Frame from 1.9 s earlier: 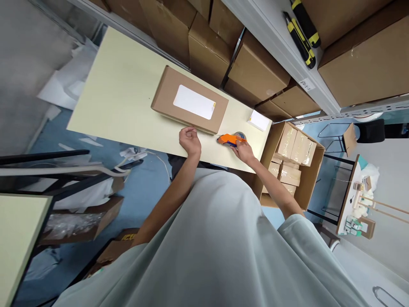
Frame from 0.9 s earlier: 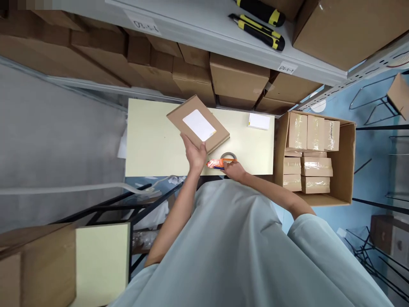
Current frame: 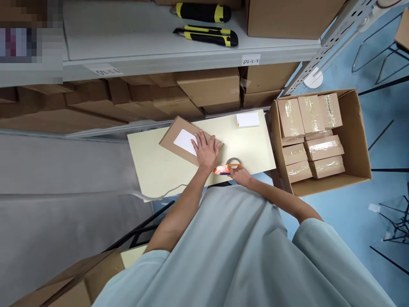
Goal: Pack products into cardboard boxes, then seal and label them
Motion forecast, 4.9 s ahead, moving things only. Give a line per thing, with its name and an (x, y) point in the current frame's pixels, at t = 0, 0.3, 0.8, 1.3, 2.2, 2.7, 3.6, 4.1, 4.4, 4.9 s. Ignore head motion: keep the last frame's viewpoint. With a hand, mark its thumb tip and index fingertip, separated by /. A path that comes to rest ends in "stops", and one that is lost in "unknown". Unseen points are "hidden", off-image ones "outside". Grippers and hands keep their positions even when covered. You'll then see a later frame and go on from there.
small cardboard box with white label: (190, 142) (190, 142) (194, 157) (185, 160) (189, 162) (192, 172) (181, 160) (183, 160) (188, 160) (190, 160)
orange and blue tape dispenser: (228, 168) (257, 165) (231, 157) (214, 169) (257, 160) (234, 154) (220, 170) (254, 159) (238, 147) (235, 140)
left hand: (219, 144)/(215, 136) (220, 145)/(217, 137) (219, 170)/(219, 163) (206, 146)/(204, 136) (208, 149)/(206, 139) (219, 169)/(222, 162) (210, 159)/(209, 146) (208, 163)/(212, 148) (211, 170)/(218, 156) (222, 170)/(222, 158)
right hand: (230, 175)/(231, 171) (257, 173)/(259, 169) (238, 159)/(236, 157) (222, 171)/(217, 169) (259, 167)/(260, 163) (239, 157)/(236, 154) (227, 174)/(222, 170) (256, 166)/(256, 161) (244, 152)/(243, 148) (232, 146)/(237, 143)

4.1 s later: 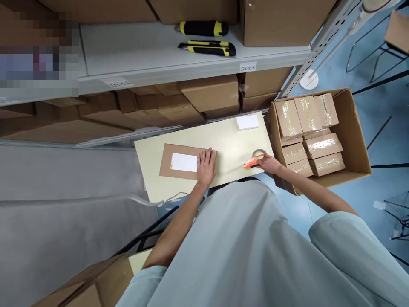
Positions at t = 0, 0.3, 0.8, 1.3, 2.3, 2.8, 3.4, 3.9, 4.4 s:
small cardboard box with white label: (187, 162) (192, 163) (195, 162) (192, 166) (192, 166) (192, 166) (198, 165) (204, 174) (196, 164)
orange and blue tape dispenser: (255, 159) (240, 148) (236, 141) (210, 110) (131, 37) (137, 39) stops
left hand: (212, 165)/(214, 150) (214, 171)/(221, 157) (225, 170)/(225, 159) (210, 135)/(204, 115) (151, 110)/(148, 92) (168, 153)/(165, 147) (189, 160)/(180, 157) (192, 170)/(190, 171) (170, 165)/(177, 166)
right hand: (258, 166)/(257, 161) (245, 153)/(244, 149) (234, 147)/(238, 144) (209, 117)/(218, 109) (135, 46)/(129, 29) (228, 158)/(233, 154) (214, 165)/(222, 158) (220, 162)/(218, 156) (217, 157)/(224, 147)

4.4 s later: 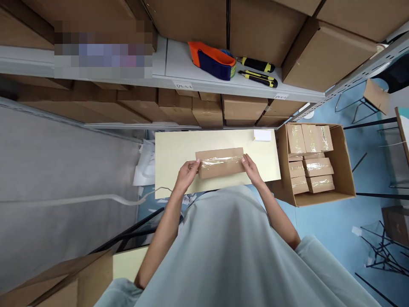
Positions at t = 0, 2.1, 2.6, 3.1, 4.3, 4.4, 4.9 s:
small cardboard box with white label: (220, 162) (221, 162) (219, 158) (219, 164) (259, 181) (269, 182) (309, 183)
left hand: (198, 159)/(199, 162) (198, 157)/(202, 161) (192, 149)/(195, 151) (209, 163)/(205, 161) (247, 176)/(245, 171) (257, 178)/(253, 171) (304, 178)/(295, 173)

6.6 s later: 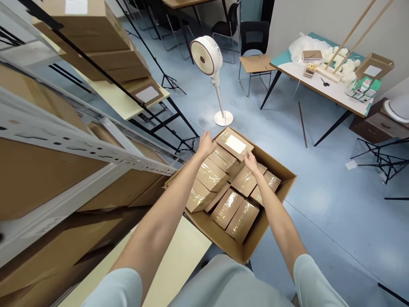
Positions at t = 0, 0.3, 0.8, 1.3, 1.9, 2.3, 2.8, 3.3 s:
left hand: (214, 142)/(211, 133) (204, 175)/(204, 164) outside unknown
right hand: (241, 151)/(245, 147) (245, 172)/(247, 166) (184, 285)/(190, 254) unknown

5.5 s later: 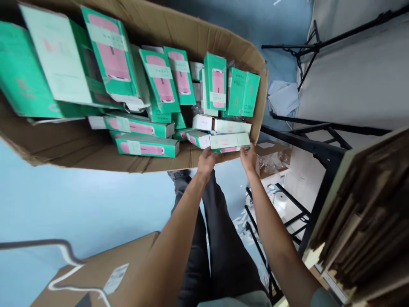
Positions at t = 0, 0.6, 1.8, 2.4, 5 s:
green and white product box with pink picture: (230, 142) (231, 170) outside outside outside
left hand: (217, 153)/(215, 148) (194, 225)/(177, 193) outside outside outside
right hand: (241, 147)/(247, 140) (262, 201)/(265, 179) outside outside outside

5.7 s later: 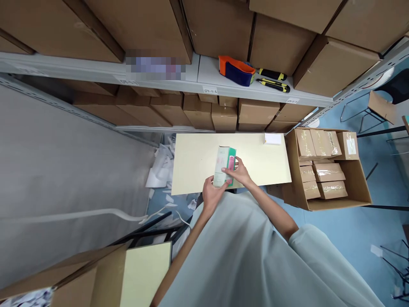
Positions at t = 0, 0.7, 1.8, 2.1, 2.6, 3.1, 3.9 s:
left hand: (227, 180)/(217, 176) (222, 182)/(222, 176) (219, 179)/(216, 169) (225, 175)/(213, 164) (219, 181)/(221, 174) (220, 185)/(217, 175) (216, 189)/(218, 180)

